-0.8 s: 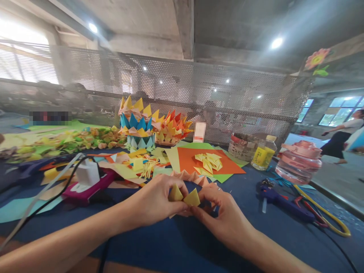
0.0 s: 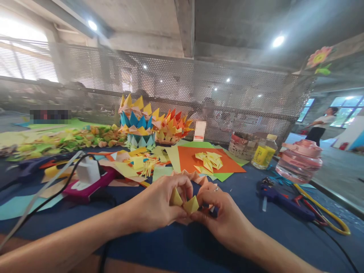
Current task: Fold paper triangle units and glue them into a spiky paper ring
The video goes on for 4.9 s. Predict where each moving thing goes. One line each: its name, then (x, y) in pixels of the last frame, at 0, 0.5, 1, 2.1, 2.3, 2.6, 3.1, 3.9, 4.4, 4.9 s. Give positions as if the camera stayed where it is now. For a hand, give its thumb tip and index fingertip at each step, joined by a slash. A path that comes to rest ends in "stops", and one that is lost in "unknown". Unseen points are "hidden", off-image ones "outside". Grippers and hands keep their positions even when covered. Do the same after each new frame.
peach spiky paper ring: (191, 195) (188, 191) (185, 186) (184, 192) (184, 193) (185, 189) (179, 188) stops
yellow folded paper triangle: hidden hidden hidden hidden hidden hidden hidden (201, 163) (197, 166) (201, 173)
left hand: (185, 214)/(188, 199) (173, 211)/(179, 208) (178, 197)/(177, 198) (178, 214)/(175, 214) (176, 210)/(175, 211) (170, 197)/(171, 203) (148, 206)/(172, 181) (194, 158)/(196, 156) (183, 163)/(195, 164) (208, 185)/(208, 187)
right hand: (190, 210)/(194, 218) (192, 218)/(192, 209) (193, 204)/(193, 207) (197, 206)/(194, 215) (195, 209)/(193, 217) (189, 208)/(188, 205) (214, 175)/(211, 171) (215, 167)/(213, 170) (204, 171)/(203, 167) (210, 174)/(209, 182)

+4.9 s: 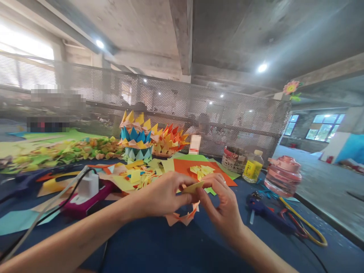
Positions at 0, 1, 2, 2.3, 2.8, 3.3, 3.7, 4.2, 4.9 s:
yellow folded paper triangle: (193, 187) (177, 168) (175, 165) (175, 166) (175, 167) (174, 166) (172, 165) (171, 164) (170, 162)
dark blue hot glue gun: (264, 209) (258, 197) (197, 192) (196, 191) (196, 192) (196, 194) (196, 195) (196, 195) (215, 198)
left hand: (199, 197)/(199, 200) (181, 161)/(180, 164) (175, 159)/(173, 163) (176, 160)/(173, 164) (178, 160)/(174, 164) (177, 159)/(174, 162) (175, 157)/(171, 159) (174, 155)/(170, 158) (172, 155)/(170, 157)
right hand: (201, 188)/(200, 195) (253, 197)/(254, 198) (190, 197)/(192, 197) (191, 196)/(193, 199) (190, 198)/(191, 201) (190, 200)/(191, 202) (190, 201)/(191, 203) (189, 203)/(192, 206) (210, 205)/(215, 205)

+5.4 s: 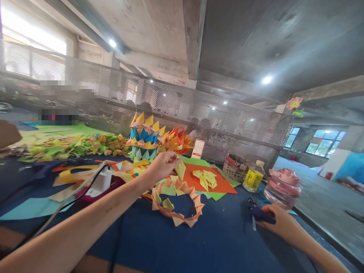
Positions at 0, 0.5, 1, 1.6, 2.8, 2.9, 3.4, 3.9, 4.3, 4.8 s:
peach spiky paper ring: (177, 201) (178, 203) (177, 203) (179, 202) (180, 203) (180, 203) (181, 204) (182, 202) (186, 202) (189, 204)
yellow folded paper triangle: (180, 169) (184, 177) (186, 194) (184, 216) (185, 221) (185, 221) (184, 224) (194, 204) (192, 206) (192, 208)
left hand: (183, 162)/(181, 164) (188, 172)/(183, 173) (187, 187)/(184, 192) (185, 209)/(183, 215) (186, 217)/(182, 223) (186, 219)/(184, 223) (195, 211)/(195, 211) (189, 183)/(189, 177) (184, 206)/(185, 203) (189, 208)/(190, 209)
right hand: (259, 219)/(262, 216) (199, 221)/(196, 208) (187, 223)/(184, 234) (191, 225)/(189, 242) (184, 225)/(191, 239) (184, 226)/(191, 240) (185, 227)/(186, 233) (190, 213)/(195, 220) (190, 216)/(191, 221) (188, 218)/(189, 223)

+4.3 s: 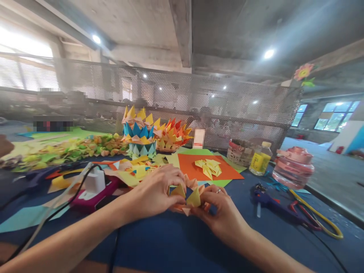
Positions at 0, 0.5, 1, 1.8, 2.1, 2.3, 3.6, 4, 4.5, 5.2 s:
peach spiky paper ring: (185, 195) (188, 196) (187, 197) (187, 199) (187, 199) (187, 199) (181, 192) (177, 196) (189, 202) (181, 198)
yellow folded paper triangle: (194, 198) (194, 200) (193, 200) (191, 203) (191, 203) (191, 203) (181, 195) (179, 203) hidden hidden
left hand: (185, 198)/(185, 195) (190, 201)/(191, 201) (189, 204)/(189, 209) (195, 210)/(195, 207) (193, 210)/(195, 206) (190, 210)/(195, 205) (180, 198)/(186, 193) (182, 192)/(185, 183) (188, 208)/(190, 195) (199, 226)/(204, 225)
right hand: (193, 208)/(195, 213) (191, 210)/(193, 215) (192, 209)/(194, 216) (190, 214)/(194, 220) (191, 213)/(194, 220) (192, 213)/(194, 220) (197, 208)/(198, 212) (196, 214)/(196, 215) (221, 190)/(213, 190) (214, 202)/(202, 198)

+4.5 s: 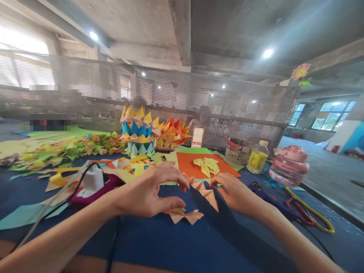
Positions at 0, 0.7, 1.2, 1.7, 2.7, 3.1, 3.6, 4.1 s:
peach spiky paper ring: (187, 199) (179, 195) (179, 196) (182, 197) (179, 197) stops
dark blue hot glue gun: (268, 199) (268, 199) (268, 199) (268, 199) (269, 194) (238, 229) (236, 236) (228, 231)
left hand: (185, 204)/(188, 192) (196, 222)/(201, 220) (196, 220)/(194, 226) (195, 219)/(195, 228) (192, 221)/(194, 230) (192, 221)/(194, 229) (191, 221)/(190, 230) (190, 221)/(190, 231)
right hand: (219, 187)/(211, 188) (211, 198)/(199, 195) (209, 202)/(203, 206) (226, 196)/(212, 184) (262, 198)/(262, 198) (237, 245)/(229, 235) (238, 252)/(233, 248) (229, 249)/(223, 238)

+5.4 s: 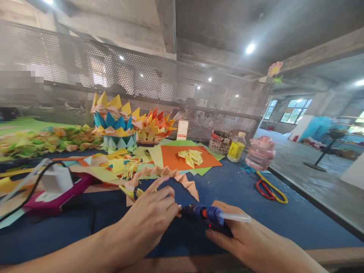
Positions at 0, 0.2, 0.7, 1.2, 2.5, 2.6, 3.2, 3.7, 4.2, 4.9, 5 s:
dark blue hot glue gun: (206, 215) (208, 215) (205, 215) (212, 216) (244, 176) (243, 180) stops
left hand: (173, 209)/(172, 219) (174, 210)/(173, 218) (174, 209)/(174, 218) (174, 210)/(173, 218) (177, 209)/(175, 217) (177, 210)/(176, 217) (172, 208)/(169, 216) (175, 203)/(172, 211) stops
right hand: (209, 230)/(206, 227) (211, 231)/(209, 227) (208, 230)/(205, 227) (215, 229)/(213, 227) (245, 180)/(249, 179) (244, 183)/(248, 180) (199, 184)/(190, 188) (185, 198)/(184, 202) (181, 202)/(184, 202) stops

